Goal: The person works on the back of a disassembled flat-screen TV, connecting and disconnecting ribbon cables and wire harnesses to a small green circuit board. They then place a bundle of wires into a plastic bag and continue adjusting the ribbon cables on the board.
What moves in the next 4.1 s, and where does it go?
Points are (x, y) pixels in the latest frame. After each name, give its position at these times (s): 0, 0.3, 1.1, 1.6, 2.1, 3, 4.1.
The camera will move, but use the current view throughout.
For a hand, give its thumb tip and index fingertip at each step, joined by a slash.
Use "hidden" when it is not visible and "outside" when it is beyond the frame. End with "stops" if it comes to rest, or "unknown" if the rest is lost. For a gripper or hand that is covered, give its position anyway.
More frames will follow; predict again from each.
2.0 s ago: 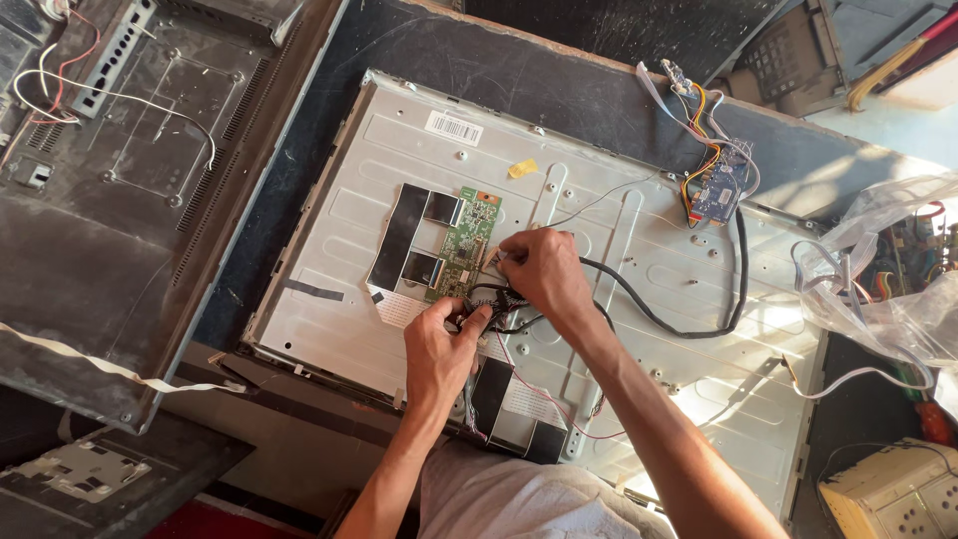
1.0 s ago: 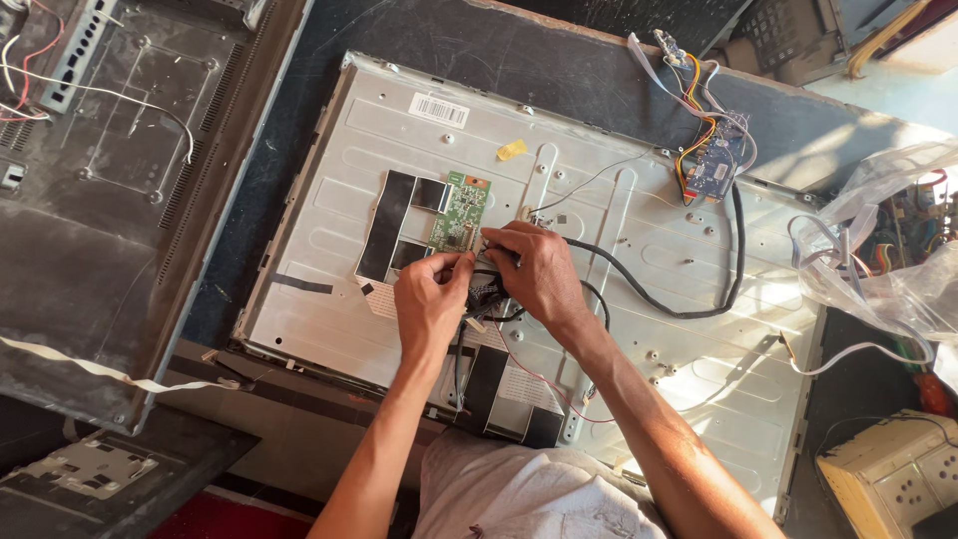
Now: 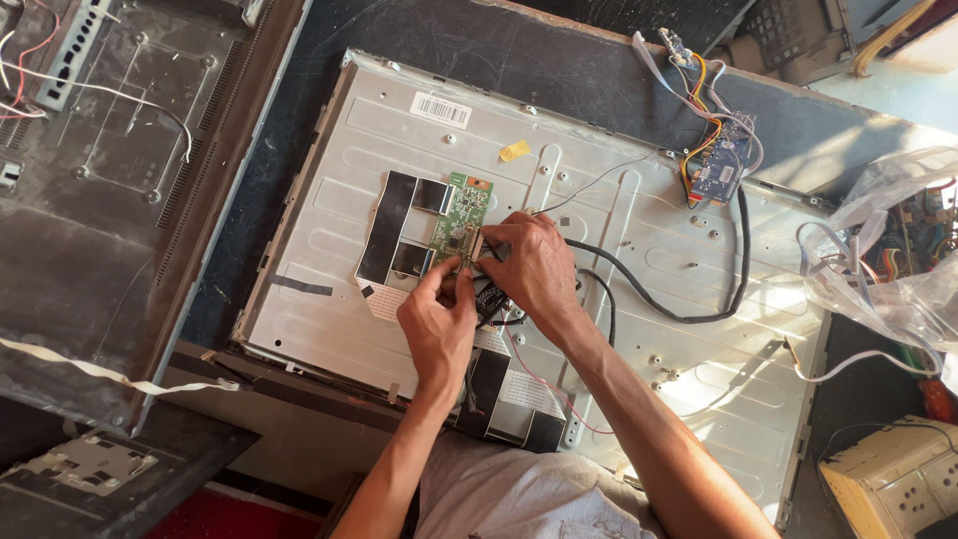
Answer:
bundle of black wire harnesses: (493, 304) (479, 303) (469, 299) (478, 305) (480, 299) (489, 306) (494, 309)
thick black cable with metal connector: (669, 314) (652, 317) (639, 314) (644, 320) (643, 317) (649, 324) (653, 328)
left hand: (468, 271)/(465, 261) (454, 273)/(452, 267) (445, 268)/(445, 267) (452, 275)/(451, 273) (451, 272)/(450, 257) (461, 278)/(461, 262) (465, 283)/(467, 268)
right hand: (484, 264)/(485, 231) (473, 264)/(471, 234) (463, 261)/(461, 230) (469, 266)/(475, 241) (470, 262)/(469, 239) (479, 266)/(477, 242) (488, 277)/(484, 249)

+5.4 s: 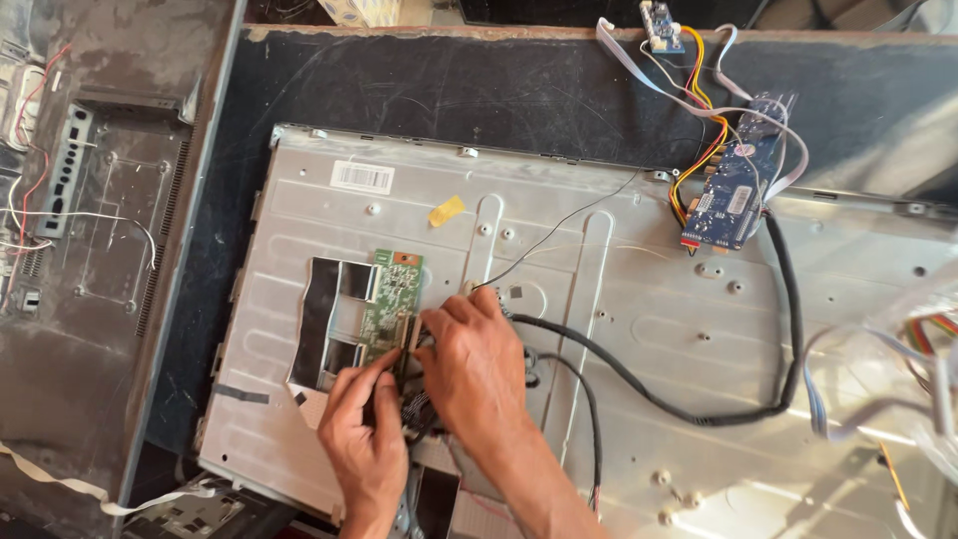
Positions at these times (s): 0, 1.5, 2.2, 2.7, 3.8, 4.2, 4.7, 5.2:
bundle of black wire harnesses: (421, 412) (286, 436) (274, 442) (270, 442) (312, 443) (323, 443) stops
thick black cable with metal connector: (681, 415) (469, 458) (420, 472) (400, 478) (404, 436) (441, 431) (452, 424) (440, 426)
left hand: (387, 380)/(393, 356) (221, 401)/(228, 375) (205, 409)/(215, 383) (199, 417)/(205, 397) (246, 441)/(253, 436) (256, 440)/(266, 438) stops
right hand: (429, 357)/(429, 323) (250, 378)/(248, 336) (234, 382)/(235, 343) (229, 387)/(232, 349) (277, 404)/(279, 371) (290, 407)/(292, 367) (297, 406)/(305, 369) (292, 409)/(296, 373)

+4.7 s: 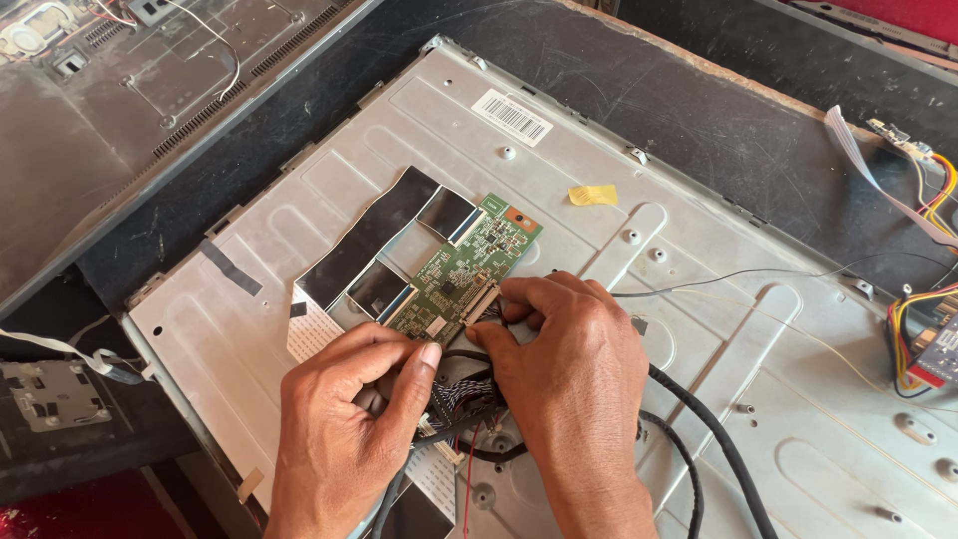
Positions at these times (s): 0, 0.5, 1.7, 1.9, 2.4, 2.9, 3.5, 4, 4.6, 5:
bundle of black wire harnesses: (469, 401) (454, 404) outside outside hidden hidden hidden hidden hidden hidden
thick black cable with metal connector: (741, 472) (725, 466) outside outside outside outside outside outside outside outside
left hand: (431, 353)/(432, 359) (426, 354)/(428, 357) outside outside (394, 364)/(406, 291) (412, 364)/(427, 310) (416, 387)/(436, 342) (413, 417)/(430, 378) (430, 433)/(419, 376) (495, 444)/(459, 385)
right hand: (478, 338)/(510, 300) (472, 338)/(498, 297) (580, 380)/(593, 345) (502, 369)/(511, 344) (444, 361)/(453, 342) (462, 382)/(479, 292) (421, 410)/(459, 311) (418, 429)/(453, 331) (444, 416)/(465, 313) (475, 417)/(474, 320)

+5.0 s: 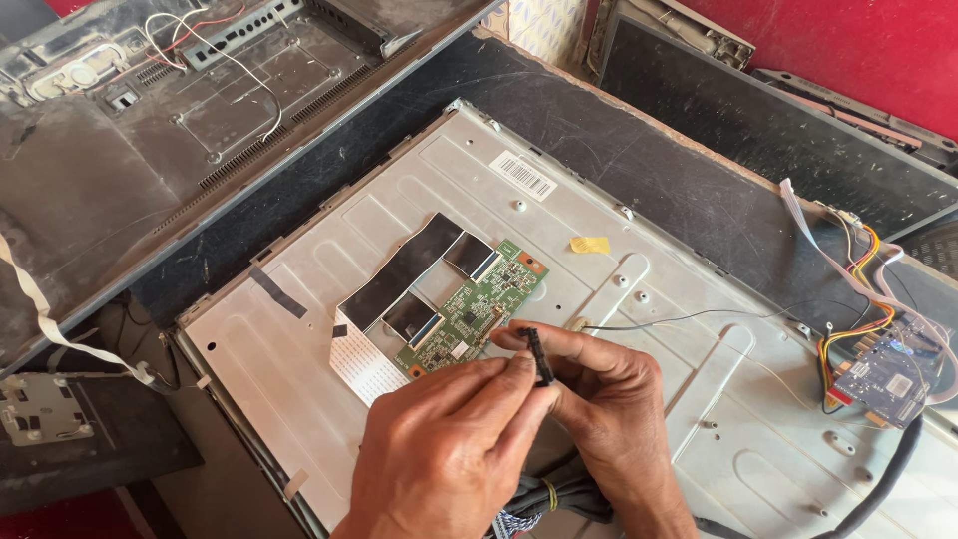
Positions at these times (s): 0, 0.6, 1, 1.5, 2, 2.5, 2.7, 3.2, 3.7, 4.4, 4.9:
thick black cable with metal connector: (861, 517) outside outside outside outside outside outside outside (627, 505) (623, 514) outside
left hand: (542, 394)/(524, 360) (568, 378)/(542, 355) (531, 353)/(529, 339) (510, 343)/(514, 317) (541, 354)/(523, 312) (485, 360)/(492, 326) (488, 357)/(485, 307) (443, 346)/(426, 273) (440, 348)/(424, 281) (453, 356)/(467, 333) (400, 337)/(415, 309)
right hand: (524, 385)/(521, 326) (542, 373)/(521, 346) (552, 355)/(525, 349) (559, 347)/(521, 344) (538, 360)/(531, 326) (503, 400)/(514, 340) (501, 395)/(518, 342) (500, 368)/(517, 329) (486, 357)/(503, 327) (482, 359)/(499, 324) (442, 338)/(470, 300)

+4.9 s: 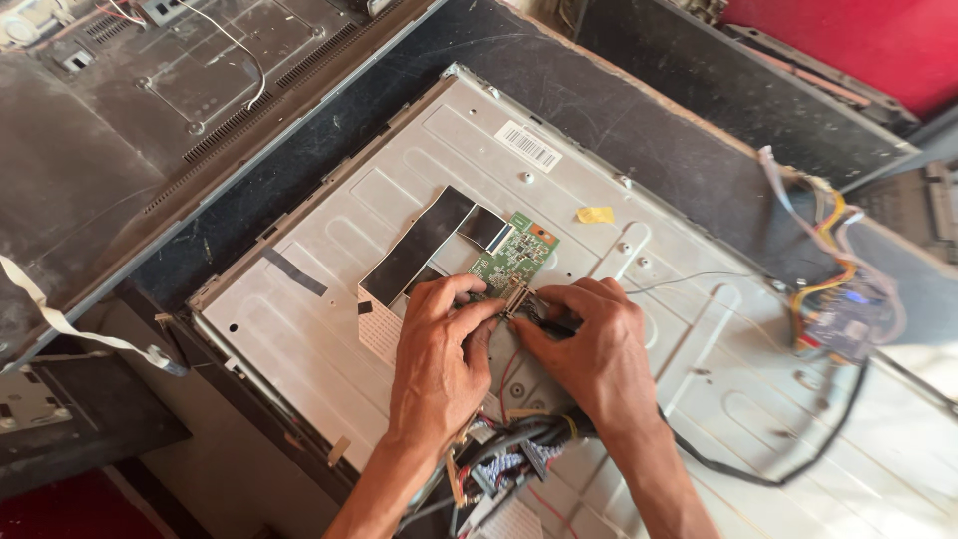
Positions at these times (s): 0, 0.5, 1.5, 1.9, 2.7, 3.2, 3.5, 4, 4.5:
bundle of black wire harnesses: (512, 449) (512, 449) (512, 449) (512, 449) (514, 423) (567, 369) (573, 360) (585, 360) (577, 365)
thick black cable with metal connector: (741, 475) (761, 480) (744, 450) (732, 451) (726, 503) stops
left hand: (487, 325)/(500, 302) (426, 302)/(452, 260) (381, 246)/(420, 193) (370, 240)/(403, 198) outside/(365, 274) unknown
right hand: (522, 325)/(542, 292) (481, 289)/(503, 244) (444, 218)/(464, 169) (433, 223)/(462, 177) (664, 529)/(662, 462) outside/(954, 491) outside outside outside

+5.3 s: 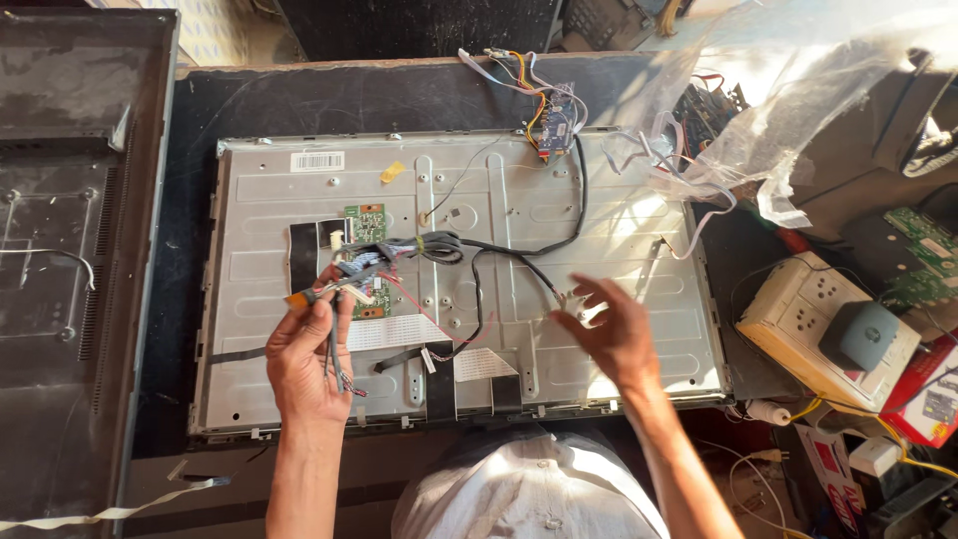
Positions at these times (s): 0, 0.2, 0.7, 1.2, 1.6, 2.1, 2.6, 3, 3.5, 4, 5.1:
bundle of black wire harnesses: (377, 259) (366, 252) (343, 274) (489, 279) (505, 285) (631, 265) (804, 237) (905, 219) outside outside hidden
clear plastic bag of electronic parts: (748, 120) (748, 120) (748, 120) (748, 120) (748, 120) (748, 120) (748, 120) (784, 124) (815, 131) (802, 142) (714, 156)
left hand: (321, 304)/(321, 293) (304, 309)/(308, 297) (280, 337)/(277, 318) (442, 321)/(441, 294) (479, 327)/(453, 271) (558, 328)/(558, 312) (741, 53)/(763, 20) outside (821, 17)/outside (800, 43)/outside (800, 80)/outside
right hand: (558, 318)/(571, 280) (586, 306)/(586, 299) (685, 302)/(682, 301) (711, 306)/(702, 296) (554, 382)/(540, 377) (559, 331)/(602, 243) (851, 133)/(844, 110) (937, 115)/(930, 98) outside outside (735, 134)/(751, 92)

